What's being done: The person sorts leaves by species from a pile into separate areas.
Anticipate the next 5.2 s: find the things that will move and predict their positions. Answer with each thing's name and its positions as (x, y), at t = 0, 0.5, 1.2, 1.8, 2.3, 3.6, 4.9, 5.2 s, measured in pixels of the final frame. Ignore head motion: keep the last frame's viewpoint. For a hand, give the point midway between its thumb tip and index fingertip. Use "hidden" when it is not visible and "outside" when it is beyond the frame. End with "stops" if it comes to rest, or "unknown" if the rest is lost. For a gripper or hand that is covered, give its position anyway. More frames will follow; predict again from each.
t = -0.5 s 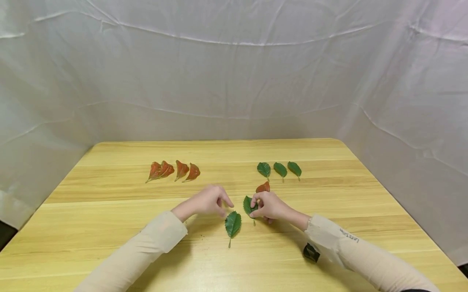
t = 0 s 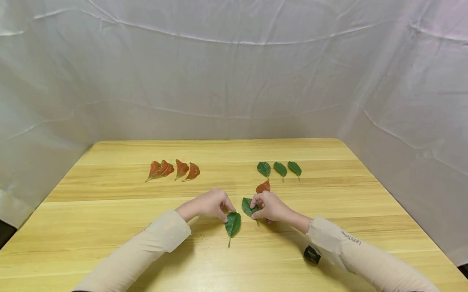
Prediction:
green leaf: (249, 208) (250, 207) (265, 185) (284, 179) (287, 185) (283, 188) stops
right hand: (253, 213) (254, 214) (271, 193) (288, 185) (292, 189) (289, 192) (274, 196) (266, 202)

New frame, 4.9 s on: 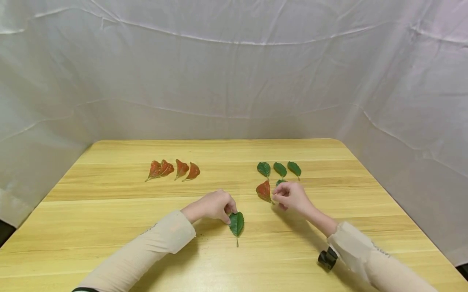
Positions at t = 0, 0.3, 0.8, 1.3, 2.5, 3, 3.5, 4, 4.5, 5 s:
reddish-brown leaf: (264, 191) (264, 191) (264, 191) (264, 191) (264, 191) (264, 191) (264, 191) (261, 192) (260, 195) (258, 184)
left hand: (234, 219) (234, 219) (234, 219) (234, 219) (244, 193) (258, 183) (267, 183) (266, 187) (257, 196) (256, 187)
right hand: (274, 197) (266, 202) (254, 213) (244, 222) (244, 226) stops

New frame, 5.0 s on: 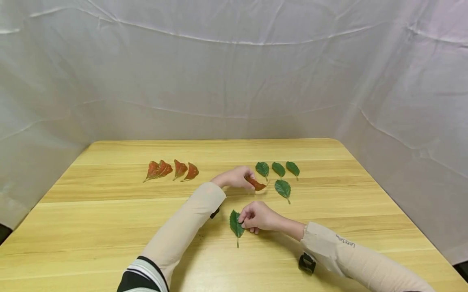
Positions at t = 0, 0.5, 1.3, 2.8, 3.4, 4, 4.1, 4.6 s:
green leaf: (237, 224) (237, 224) (237, 223) (237, 224) (237, 224) (238, 222) (239, 221) (252, 207)
reddish-brown leaf: (256, 184) (256, 172) (230, 173) (184, 184) (182, 188) stops
left hand: (255, 187) (256, 167) (233, 167) (188, 180) (184, 184) stops
right hand: (243, 226) (243, 226) (243, 226) (242, 226) (242, 226) (245, 222) (246, 219) (258, 203)

